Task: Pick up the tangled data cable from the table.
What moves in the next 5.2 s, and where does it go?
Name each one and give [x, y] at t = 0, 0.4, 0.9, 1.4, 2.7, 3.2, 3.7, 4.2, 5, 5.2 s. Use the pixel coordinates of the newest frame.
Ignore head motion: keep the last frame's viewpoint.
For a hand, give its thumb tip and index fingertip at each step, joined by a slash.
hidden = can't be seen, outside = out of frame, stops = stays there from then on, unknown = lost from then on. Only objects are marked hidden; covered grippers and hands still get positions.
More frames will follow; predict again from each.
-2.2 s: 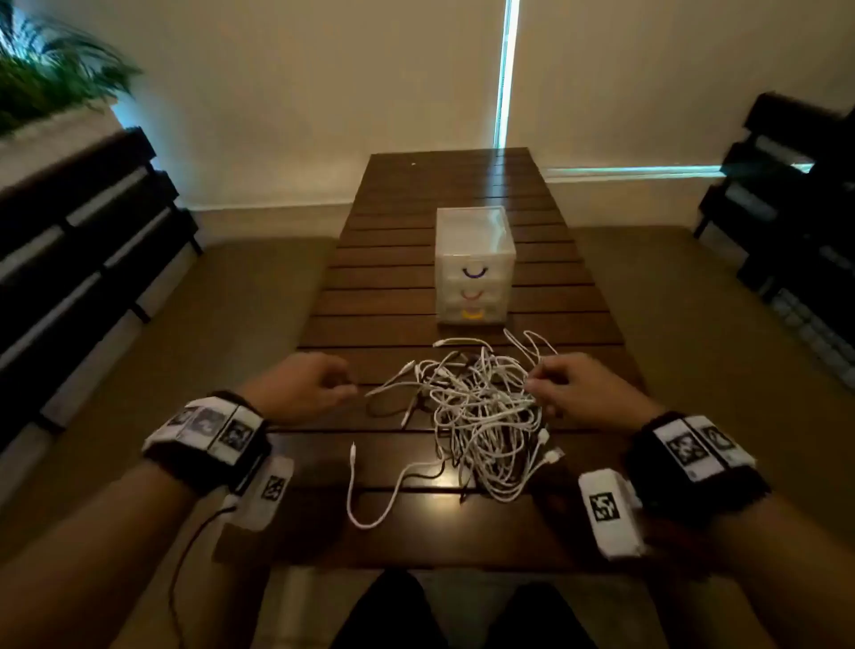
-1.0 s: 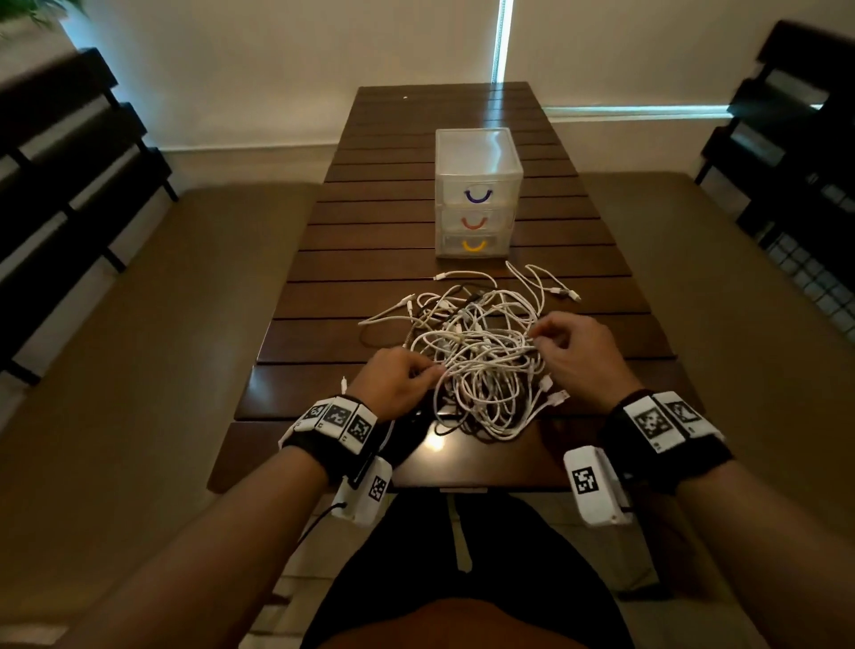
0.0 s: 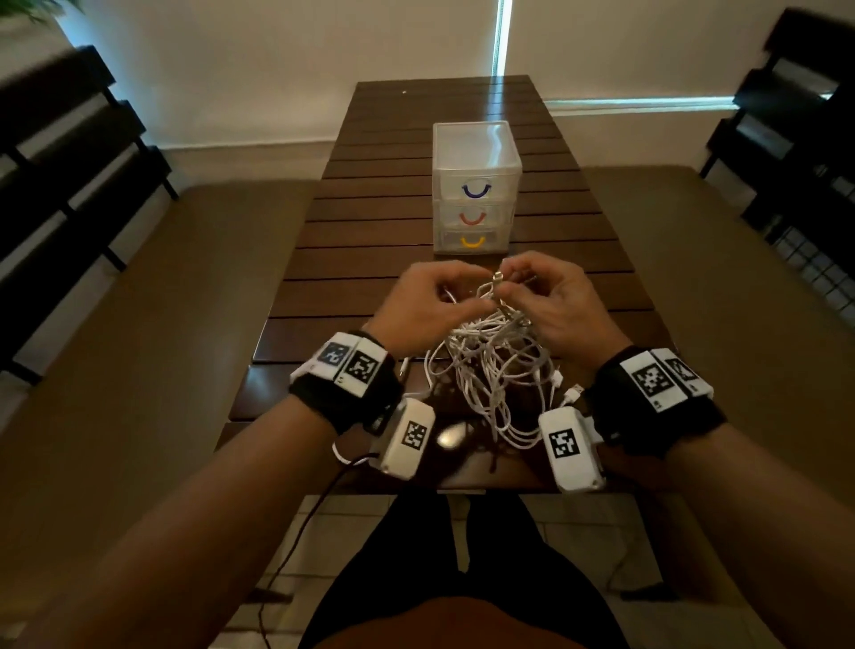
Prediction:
tangled white data cables: [492, 356] [476, 349] [469, 353] [475, 343] [481, 341] [494, 347] [479, 342] [486, 351] [492, 341] [473, 333]
left hand: [490, 301]/[493, 281] [421, 180]/[445, 199] [397, 134]/[431, 153] [354, 140]/[367, 176] [456, 241]/[470, 224] [508, 276]/[507, 301] [425, 232]/[445, 261] [434, 278]/[437, 250] [482, 271]/[492, 275] [444, 258]/[459, 265]
right hand: [496, 288]/[492, 282] [488, 361]/[492, 357] [450, 304]/[446, 293] [476, 291]/[473, 297] [475, 311]/[469, 308] [486, 252]/[477, 233] [480, 350]/[496, 336] [496, 346]/[517, 332] [493, 304]/[504, 286] [493, 337]/[493, 339]

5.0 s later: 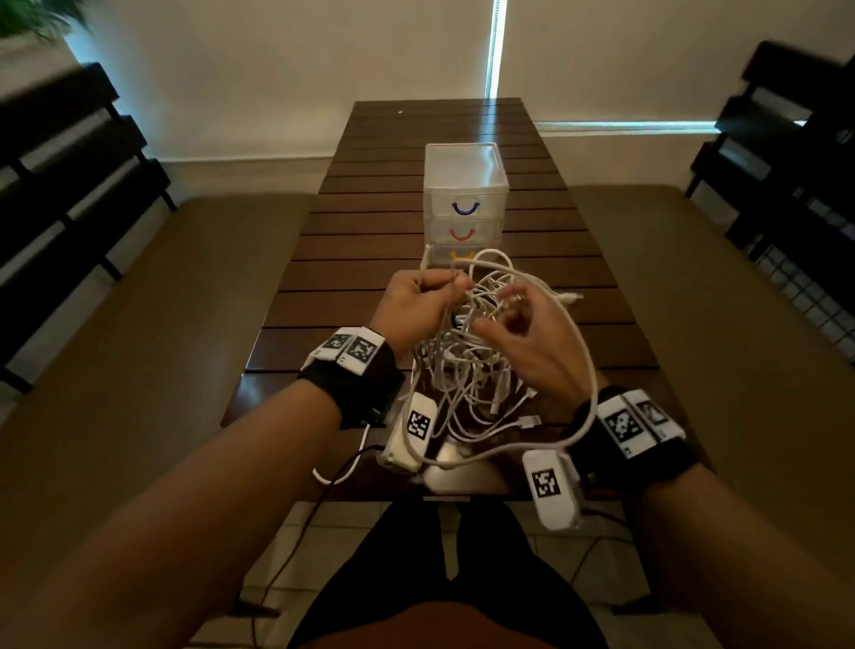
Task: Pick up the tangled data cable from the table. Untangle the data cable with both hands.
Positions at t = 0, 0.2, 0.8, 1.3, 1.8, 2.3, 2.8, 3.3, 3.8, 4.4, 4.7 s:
tangled white data cables: [476, 351] [458, 343] [465, 351] [455, 361] [455, 365] [467, 352] [457, 368] [466, 366] [467, 358] [497, 375] [505, 374]
left hand: [467, 284]/[477, 288] [432, 272]/[445, 279] [384, 240]/[402, 245] [408, 215]/[435, 221] [427, 229]/[440, 249] [353, 202]/[390, 228] [426, 323]/[445, 297] [451, 287]/[466, 305] [364, 221]/[384, 242] [531, 286]/[551, 299] [659, 298]/[707, 338]
right hand: [477, 316]/[488, 299] [478, 348]/[478, 350] [507, 322]/[513, 312] [442, 300]/[447, 291] [434, 313]/[431, 286] [432, 365]/[430, 344] [442, 302]/[434, 314] [459, 302]/[461, 257] [503, 354]/[504, 310] [623, 295]/[597, 324] [723, 452]/[751, 436]

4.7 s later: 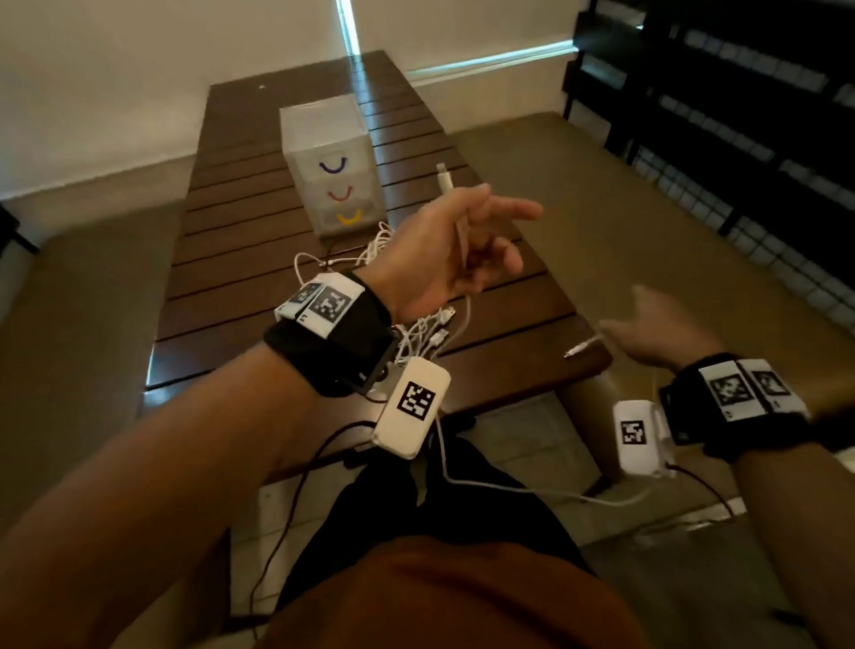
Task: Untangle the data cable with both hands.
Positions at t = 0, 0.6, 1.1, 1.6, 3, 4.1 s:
tangled white data cables: [394, 310] [398, 315] [369, 307] [365, 312] [352, 302] [325, 302]
left hand: [485, 193]/[535, 219] [398, 160]/[419, 196] [276, 233]/[294, 256] [303, 257]/[322, 271] [321, 226]/[327, 214] [242, 149]/[266, 183]
right hand: [598, 324]/[620, 306] [538, 343]/[551, 377] [391, 279]/[387, 279] [373, 305]/[381, 305] [329, 195]/[318, 200] [291, 248]/[295, 246]

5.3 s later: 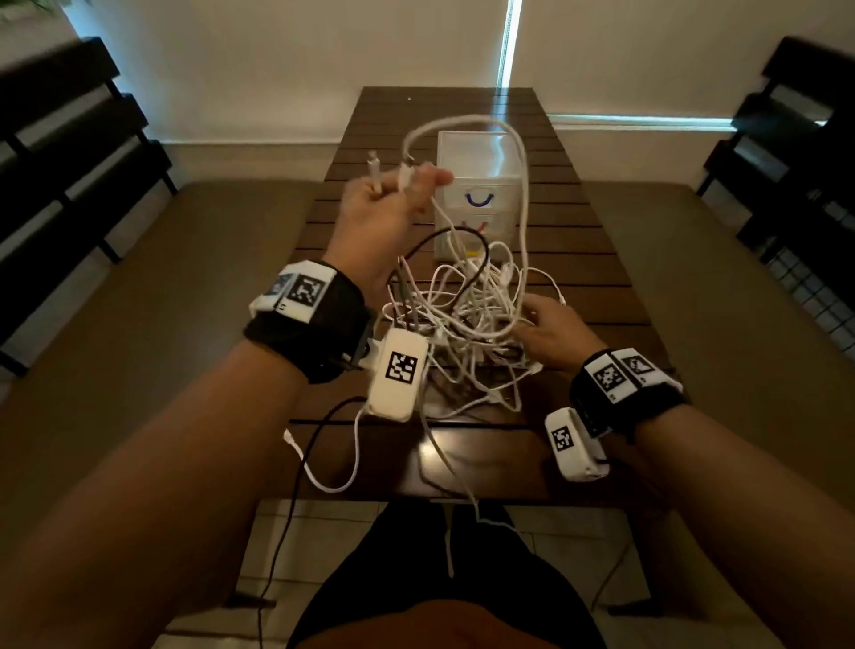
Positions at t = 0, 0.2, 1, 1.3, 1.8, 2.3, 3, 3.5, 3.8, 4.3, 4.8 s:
tangled white data cables: [468, 318] [475, 322] [490, 337] [498, 342] [469, 326] [497, 349] [502, 335] [492, 334] [496, 336] [500, 336] [499, 329]
left hand: [426, 170]/[446, 181] [398, 136]/[417, 147] [487, 248]/[498, 222] [508, 277]/[509, 295] [448, 197]/[464, 216] [521, 295]/[515, 313] [553, 300]/[574, 327] [529, 323]/[551, 294] [493, 331]/[533, 330] [547, 287]/[539, 332] [622, 399]/[614, 419]
right hand: [509, 326]/[514, 332] [526, 325]/[535, 315] [488, 230]/[479, 248] [550, 163]/[531, 164] [495, 343]/[491, 331] [540, 262]/[526, 290] [584, 324]/[575, 327] [545, 315]/[536, 306] [596, 299]/[597, 289] [586, 343]/[585, 331] [665, 398]/[655, 382]

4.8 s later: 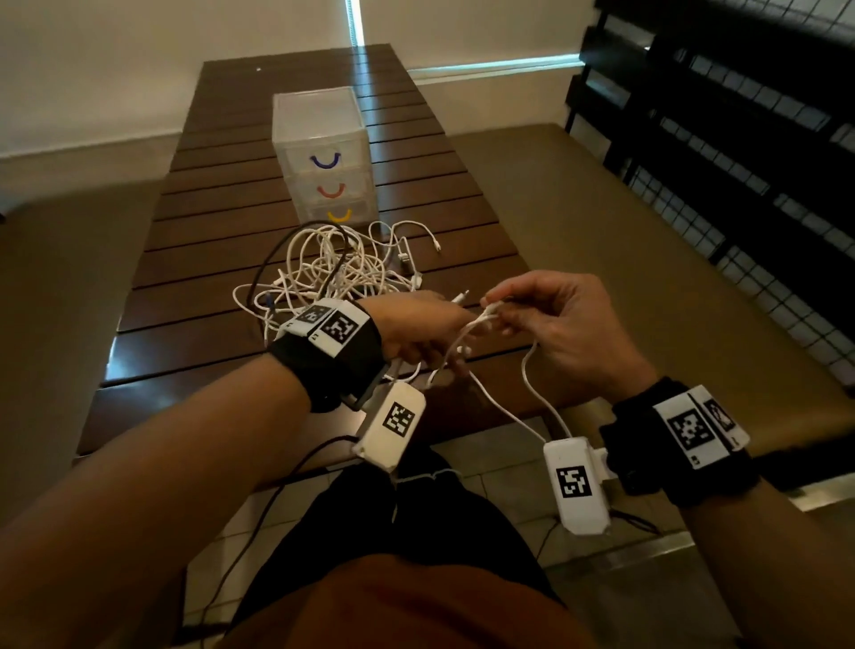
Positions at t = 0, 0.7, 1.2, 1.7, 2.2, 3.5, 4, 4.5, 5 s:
tangled white data cables: [341, 284] [351, 279] [358, 280] [366, 295] [378, 311] [327, 296] [315, 301] [336, 307] [327, 277]
left hand: [478, 324]/[474, 344] [516, 256]/[534, 253] [511, 224]/[511, 213] [450, 189]/[477, 233] [419, 197]/[436, 238] [171, 139]/[216, 175] [189, 197]/[210, 220] [313, 242]/[325, 223] [260, 238]/[252, 260]
right hand: [499, 311]/[485, 298] [730, 330]/[760, 309] [514, 353]/[520, 377] [511, 264]/[492, 283] [427, 208]/[414, 180] [428, 309]/[427, 316] [350, 267]/[346, 261] [310, 261]/[290, 224] [340, 149]/[333, 149]

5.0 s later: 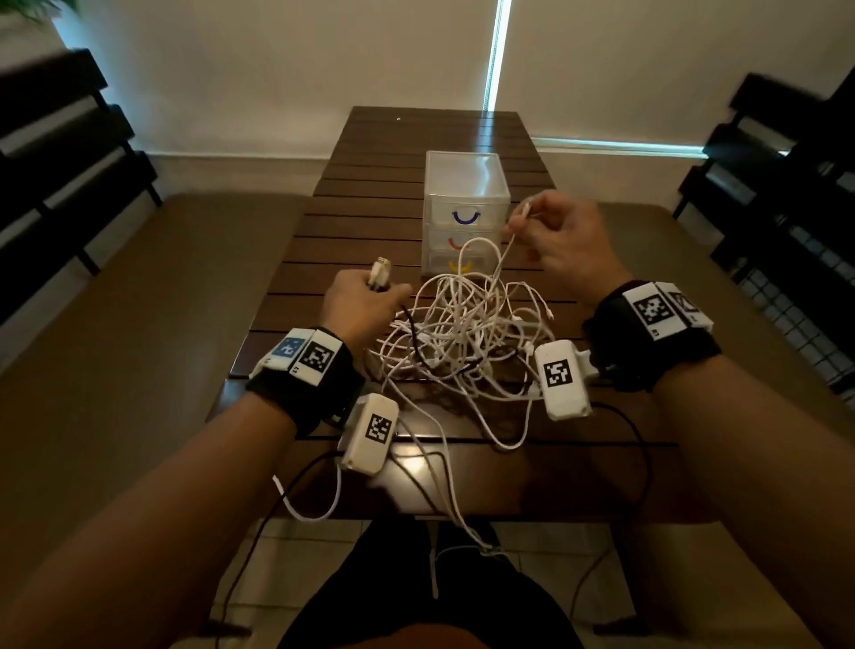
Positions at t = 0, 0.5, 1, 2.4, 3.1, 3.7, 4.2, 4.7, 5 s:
tangled white data cables: [464, 332] [467, 332] [445, 340] [446, 347] [448, 354] [464, 350] [459, 355] [453, 350] [448, 326]
left hand: [410, 282]/[399, 300] [474, 263]/[465, 282] [384, 212]/[392, 227] [402, 200]/[420, 200] [373, 164]/[381, 185] [475, 293]/[474, 304] [464, 321]/[446, 336] [460, 247]/[465, 267] [413, 179]/[421, 200]
right hand: [509, 221]/[507, 222] [462, 214]/[467, 216] [475, 310]/[476, 314] [411, 251]/[410, 258] [473, 315]/[468, 315] [474, 237]/[464, 221] [502, 206]/[489, 193] [462, 273]/[452, 256] [474, 290]/[469, 294]

